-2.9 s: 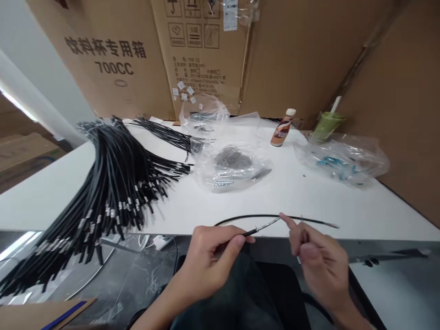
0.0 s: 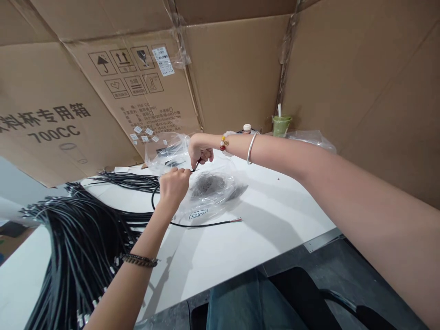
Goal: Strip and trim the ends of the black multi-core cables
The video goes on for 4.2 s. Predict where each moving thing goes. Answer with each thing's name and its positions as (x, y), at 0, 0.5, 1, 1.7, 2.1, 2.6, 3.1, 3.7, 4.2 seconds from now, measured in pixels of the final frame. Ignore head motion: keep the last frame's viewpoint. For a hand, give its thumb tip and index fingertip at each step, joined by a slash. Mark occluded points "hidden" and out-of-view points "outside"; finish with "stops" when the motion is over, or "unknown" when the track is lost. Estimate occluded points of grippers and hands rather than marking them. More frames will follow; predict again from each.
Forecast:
black multi-core cable: (164, 218) (168, 227) (168, 229) (168, 233) (145, 257) (155, 323) (193, 311) (188, 307) (189, 301)
red-handled wire cutters: (198, 161) (197, 157) (194, 168) (204, 173) (237, 188) (227, 210) (252, 196) (217, 169) (253, 158)
clear plastic bag of grey wire scraps: (210, 192) (210, 192) (210, 192) (210, 192) (210, 192) (210, 192) (210, 192) (216, 201) (209, 215)
left hand: (191, 180)/(185, 179) (185, 175)/(177, 177) (183, 174)/(176, 178) (188, 177)/(182, 182) (131, 188)/(145, 194) (128, 259)/(139, 270) (172, 276)/(181, 301) (163, 277)/(181, 296) (178, 274)/(196, 275)

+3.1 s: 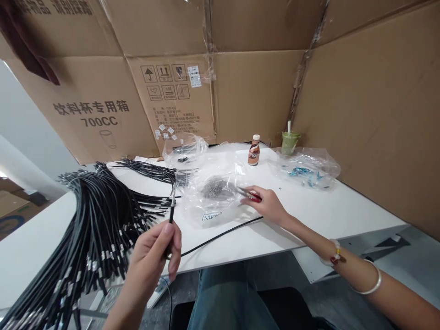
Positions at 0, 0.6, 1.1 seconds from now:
red-handled wire cutters: (250, 194) (223, 166) (254, 157)
left hand: (173, 222)/(175, 249) (165, 229)/(174, 252) (176, 231)/(189, 242)
right hand: (241, 201)/(241, 193) (224, 173)/(226, 171) (248, 165)/(249, 170)

